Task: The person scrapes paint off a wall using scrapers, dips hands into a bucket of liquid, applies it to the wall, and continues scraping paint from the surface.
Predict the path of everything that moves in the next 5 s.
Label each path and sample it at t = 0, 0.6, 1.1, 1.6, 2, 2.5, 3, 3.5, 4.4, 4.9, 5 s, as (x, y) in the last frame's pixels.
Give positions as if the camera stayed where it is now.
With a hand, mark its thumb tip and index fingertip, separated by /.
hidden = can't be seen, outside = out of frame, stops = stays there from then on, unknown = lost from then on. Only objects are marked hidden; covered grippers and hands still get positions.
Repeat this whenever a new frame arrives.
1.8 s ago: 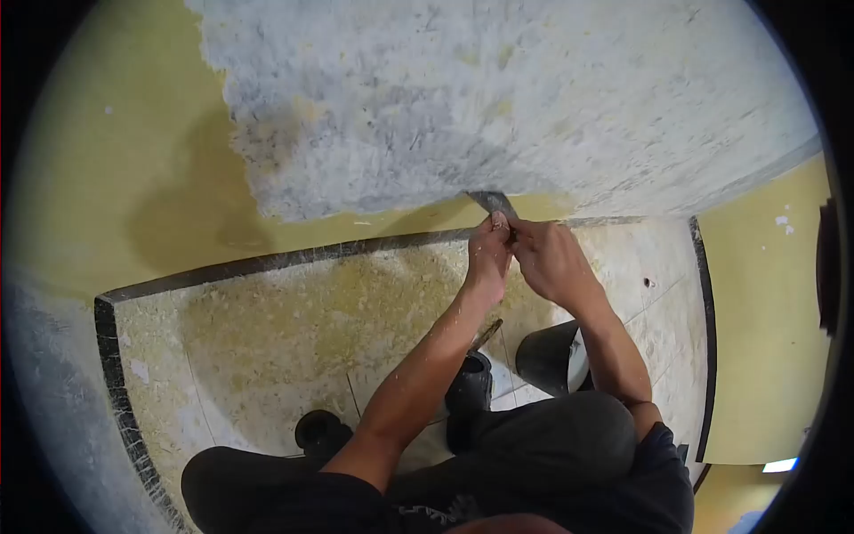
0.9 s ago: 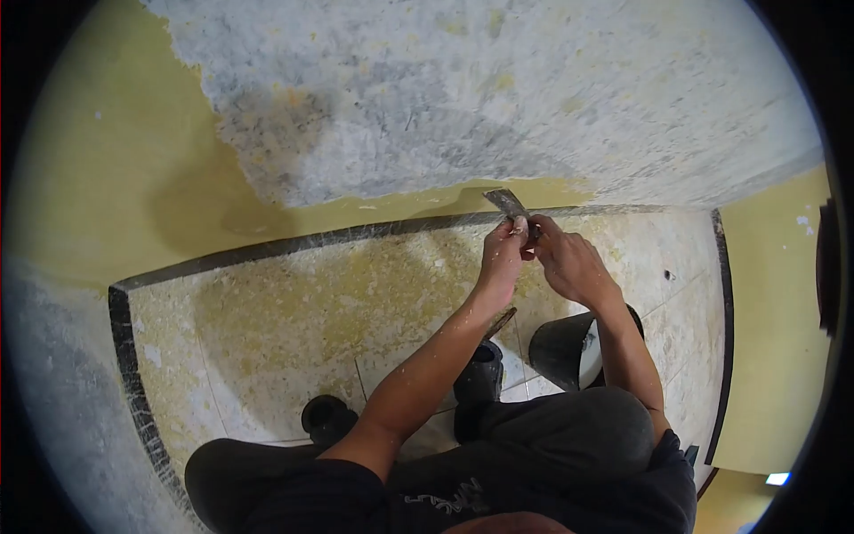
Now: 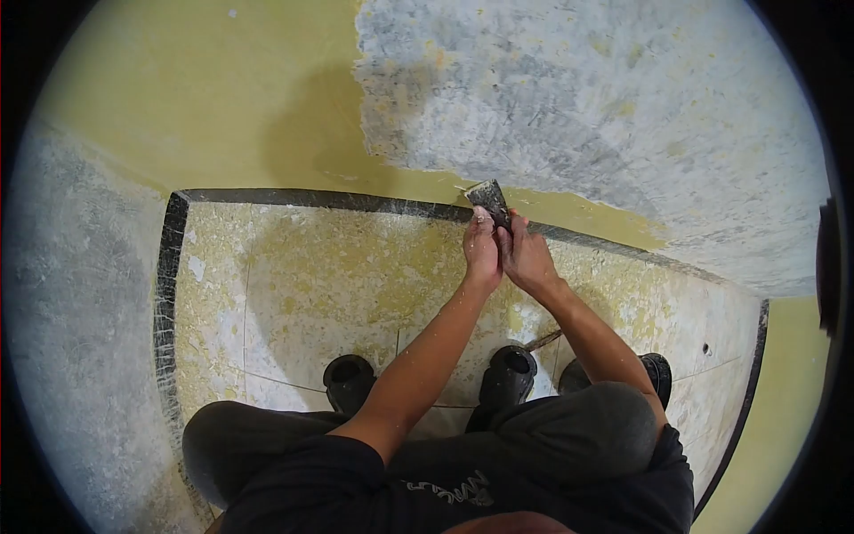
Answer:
metal paint scraper: (495, 208) (480, 200) (489, 204) (455, 187) (459, 194) (447, 194) (485, 198) (489, 195) (478, 198) (447, 191) (473, 198)
left hand: (482, 209)/(500, 207) (478, 199)/(490, 204) (483, 205)/(495, 206) (448, 188)/(476, 195) (448, 194)/(481, 203) (433, 193)/(465, 197) (476, 201)/(491, 202) (475, 194)/(509, 198) (468, 195)/(493, 198) (439, 194)/(460, 194) (462, 198)/(482, 197)
right hand: (503, 230)/(511, 218) (488, 224)/(497, 215) (492, 225)/(501, 219) (469, 212)/(479, 206) (473, 218)/(484, 214) (458, 216)/(469, 212) (490, 213)/(499, 204) (493, 211)/(505, 206) (482, 216)/(488, 211) (456, 211)/(465, 207) (473, 218)/(480, 213)

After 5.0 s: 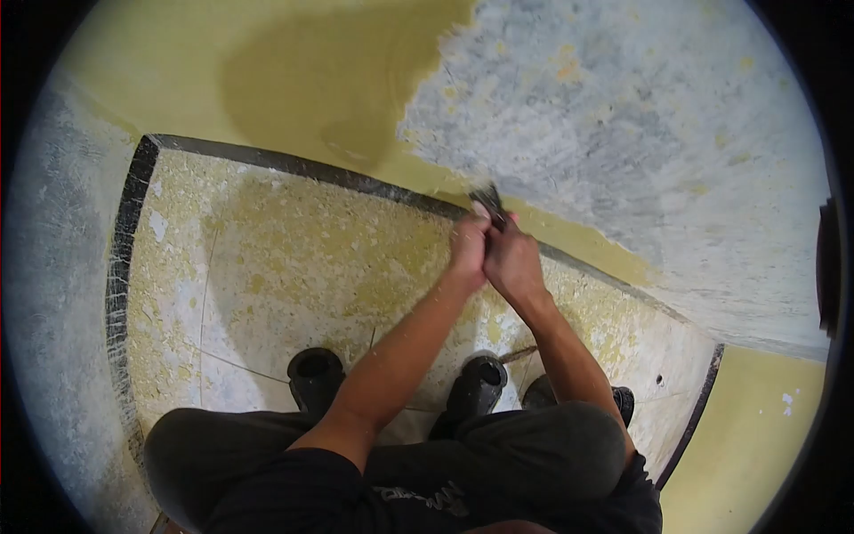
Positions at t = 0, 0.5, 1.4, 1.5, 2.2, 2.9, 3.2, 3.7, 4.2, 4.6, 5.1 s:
metal paint scraper: (494, 210) (489, 208) (467, 200) (450, 190) (471, 194) (485, 205) (482, 202) (490, 205) (475, 195) (479, 195) (454, 194)
left hand: (481, 207)/(502, 210) (476, 205)/(498, 213) (461, 199)/(480, 197) (444, 193)/(464, 192) (458, 189)/(487, 197) (471, 196)/(495, 204) (468, 196)/(492, 205) (474, 198)/(498, 204) (454, 185)/(481, 191) (461, 187)/(484, 196) (441, 187)/(464, 193)
right hand: (492, 233)/(498, 228) (491, 237)/(498, 233) (473, 221)/(480, 213) (459, 217)/(468, 210) (479, 221)/(486, 205) (474, 233)/(480, 218) (479, 225)/(482, 207) (485, 226)/(494, 212) (467, 216)/(474, 202) (477, 218)/(485, 214) (457, 221)/(468, 211)

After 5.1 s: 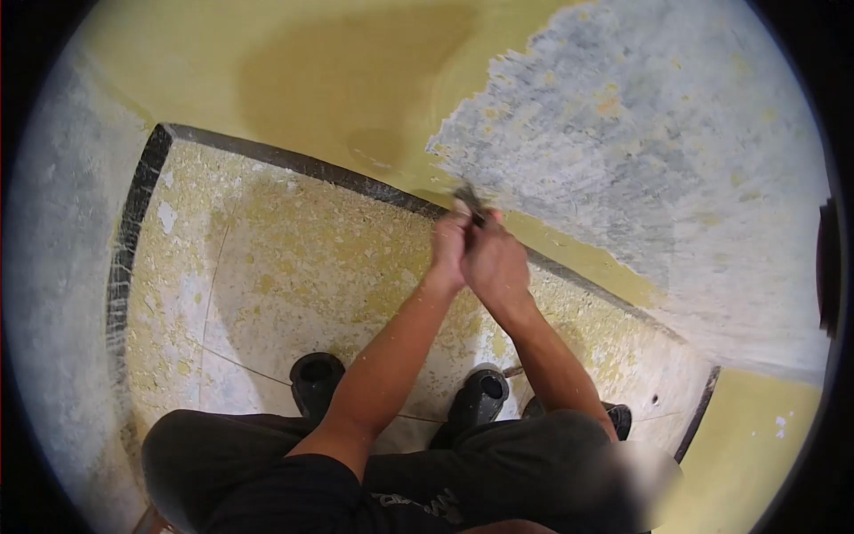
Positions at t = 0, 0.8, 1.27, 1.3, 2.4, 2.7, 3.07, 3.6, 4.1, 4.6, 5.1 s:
metal paint scraper: (475, 210) (496, 218) (492, 218) (503, 222) (519, 236) (507, 220) (512, 236) (510, 227) (520, 233) (527, 229) (521, 236)
left hand: (462, 202)/(484, 209) (475, 210)/(494, 215) (480, 206)/(503, 219) (489, 211)/(510, 224) (506, 226)/(519, 234) (497, 223)/(511, 221) (497, 234)/(507, 235) (497, 222)/(500, 238) (505, 219)/(507, 243) (510, 211)/(518, 237) (503, 236)/(511, 239)
right hand: (477, 236)/(487, 227) (490, 238)/(498, 225) (492, 247)/(498, 235) (500, 253)/(505, 241) (514, 249)/(521, 235) (504, 233)/(507, 223) (506, 246)/(514, 240) (503, 232)/(507, 221) (513, 242)/(514, 232) (520, 235)/(521, 229) (511, 245)/(515, 236)

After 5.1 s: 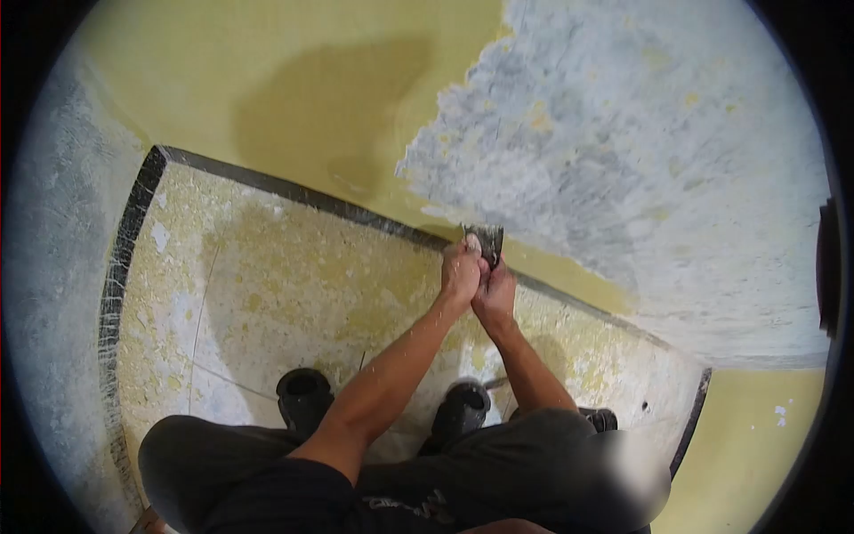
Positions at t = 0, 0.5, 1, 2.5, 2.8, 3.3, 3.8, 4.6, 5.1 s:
metal paint scraper: (488, 251) (484, 243) (477, 234) (481, 244) (457, 226) (474, 231) (462, 227) (455, 237) (463, 234)
left hand: (473, 251)/(480, 254) (471, 243)/(482, 242) (463, 227)/(473, 237) (471, 238)/(475, 246) (450, 227)/(461, 226) (460, 222)/(482, 233) (451, 225)/(467, 227) (441, 223)/(453, 239) (446, 229)/(458, 233)
right hand: (478, 259)/(483, 251) (482, 254)/(484, 249) (475, 248)/(482, 243) (476, 252)/(480, 247) (458, 245)/(465, 240) (472, 250)/(479, 245) (459, 244)/(470, 245) (450, 251)/(443, 261) (452, 243)/(448, 246)

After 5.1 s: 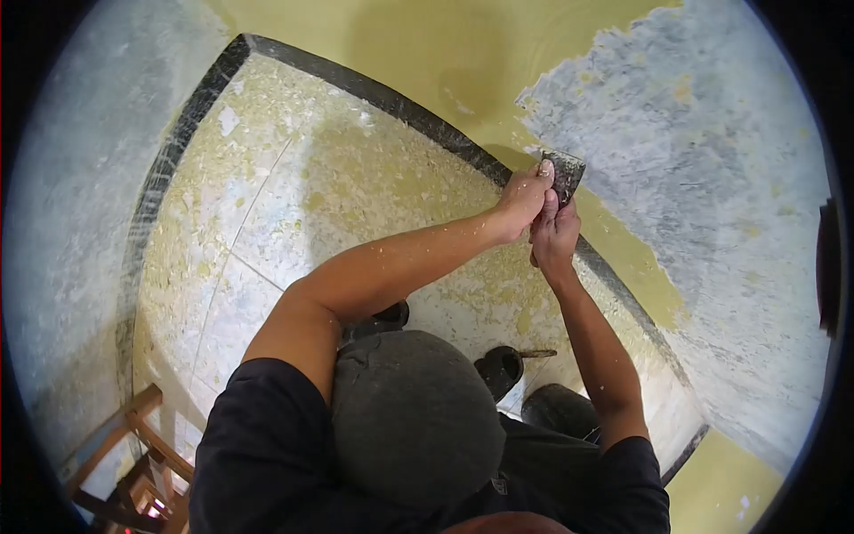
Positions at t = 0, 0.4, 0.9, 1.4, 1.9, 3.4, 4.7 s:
metal paint scraper: (560, 187) (546, 188) (546, 185) (542, 183) (540, 164) (548, 186) (558, 200)
left hand: (545, 176)/(555, 185) (533, 174)/(545, 185) (533, 166)/(542, 184) (526, 157)/(533, 179) (522, 137)/(529, 161) (533, 154)/(534, 180) (548, 172)/(542, 195)
right hand: (549, 191)/(542, 194) (535, 193)/(537, 197) (533, 189)/(534, 184) (524, 186)/(525, 181) (522, 166)/(523, 160) (537, 182)/(535, 178) (546, 196)/(542, 187)

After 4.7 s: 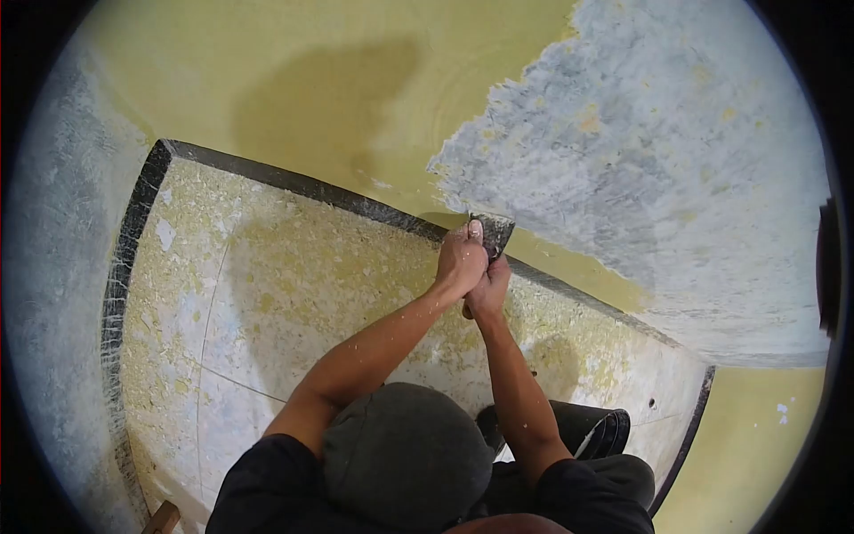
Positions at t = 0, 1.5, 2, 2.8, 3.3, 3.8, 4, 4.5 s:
metal paint scraper: (491, 244) (463, 241) (460, 235) (463, 240) (464, 238) (460, 228) (467, 239) (466, 238)
left hand: (475, 221)/(475, 243) (447, 217)/(454, 243) (442, 215)/(451, 245) (443, 216)/(448, 239) (447, 220)/(455, 249) (440, 208)/(452, 240) (453, 219)/(460, 248) (451, 217)/(457, 243)
right hand: (478, 245)/(473, 237) (453, 245)/(457, 237) (447, 243)/(451, 236) (452, 243)/(455, 238) (453, 245)/(462, 239) (448, 233)/(455, 225) (453, 239)/(461, 235) (450, 242)/(456, 235)

